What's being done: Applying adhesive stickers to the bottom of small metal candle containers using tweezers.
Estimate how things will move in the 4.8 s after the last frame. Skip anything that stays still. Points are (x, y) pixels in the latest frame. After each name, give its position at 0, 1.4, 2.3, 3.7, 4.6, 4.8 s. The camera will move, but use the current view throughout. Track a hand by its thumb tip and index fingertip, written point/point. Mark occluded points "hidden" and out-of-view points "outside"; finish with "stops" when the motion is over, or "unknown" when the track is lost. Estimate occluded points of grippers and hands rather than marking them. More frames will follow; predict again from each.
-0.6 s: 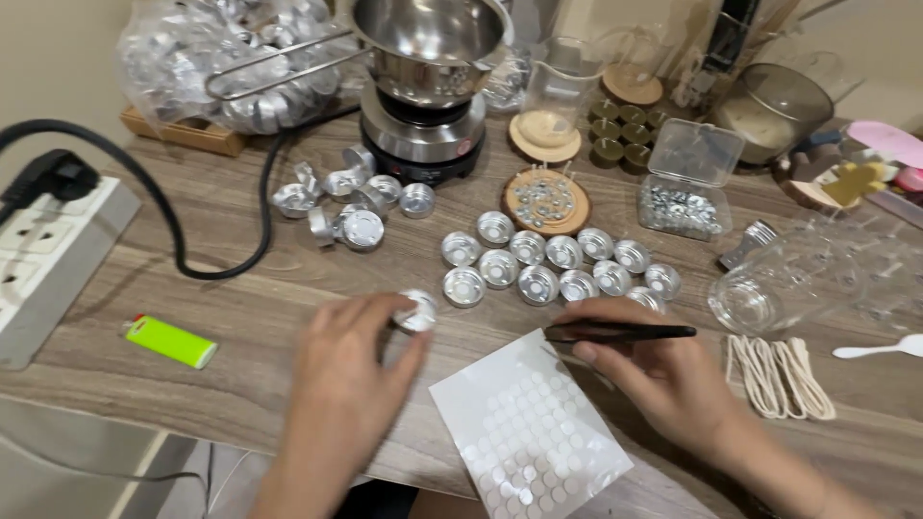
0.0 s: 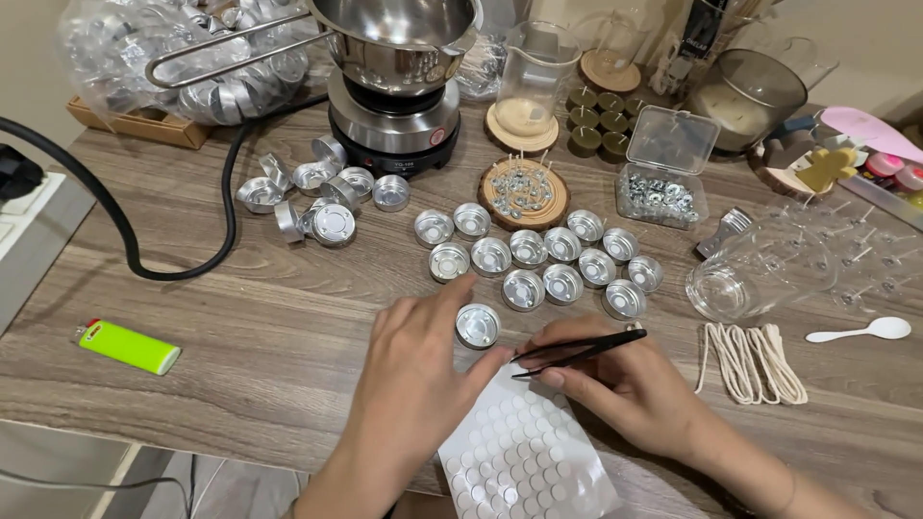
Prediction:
black tweezers: (580, 350) (598, 405) (544, 331) (621, 308) (633, 308) (633, 311)
white sheet of round stickers: (522, 450) (521, 444) (515, 426) stops
small metal candle cup: (477, 326) (472, 316) (470, 312) (482, 287) stops
small metal candle cup: (332, 223) (332, 223) (332, 223) (344, 216) (447, 311) (444, 320)
left hand: (501, 356)/(464, 278) (532, 431)/(502, 361) (471, 344)/(453, 306) (351, 250)/(340, 201) (446, 344)/(424, 290) (446, 354)/(416, 291)
right hand: (555, 377)/(541, 344) (558, 420)/(553, 391) (509, 347)/(500, 322) (576, 319)/(576, 281) (584, 324)/(582, 282) (584, 328)/(583, 289)

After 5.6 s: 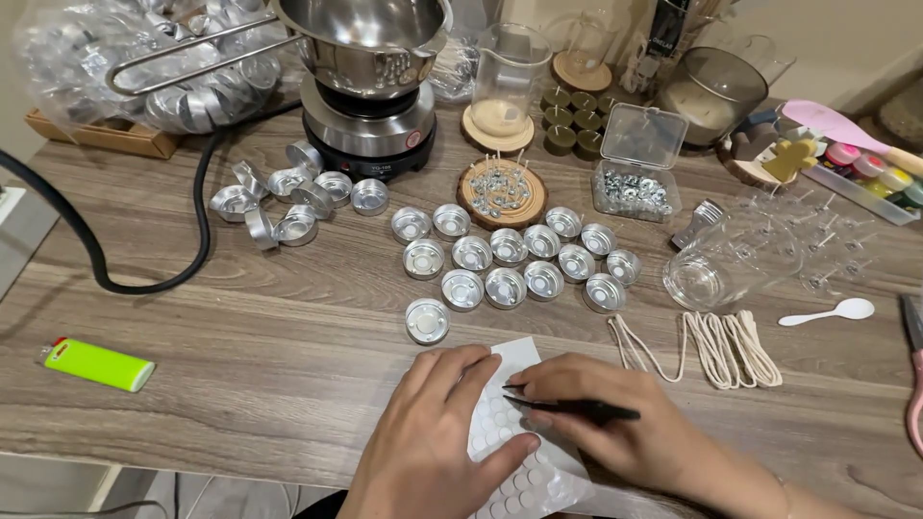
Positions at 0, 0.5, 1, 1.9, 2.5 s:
black tweezers: (573, 405) (565, 405) (622, 365) (484, 342) (484, 326)
white sheet of round stickers: (512, 437) (511, 432) (502, 430) (484, 434) (484, 434)
left hand: (529, 445)/(488, 360) (527, 432)/(483, 350) (497, 392)/(461, 323) (427, 354)/(403, 297) (428, 352)/(407, 292)
right hand: (543, 421)/(534, 392) (532, 414)/(526, 387) (565, 359)/(575, 337) (458, 355)/(449, 332) (459, 349)/(450, 318)

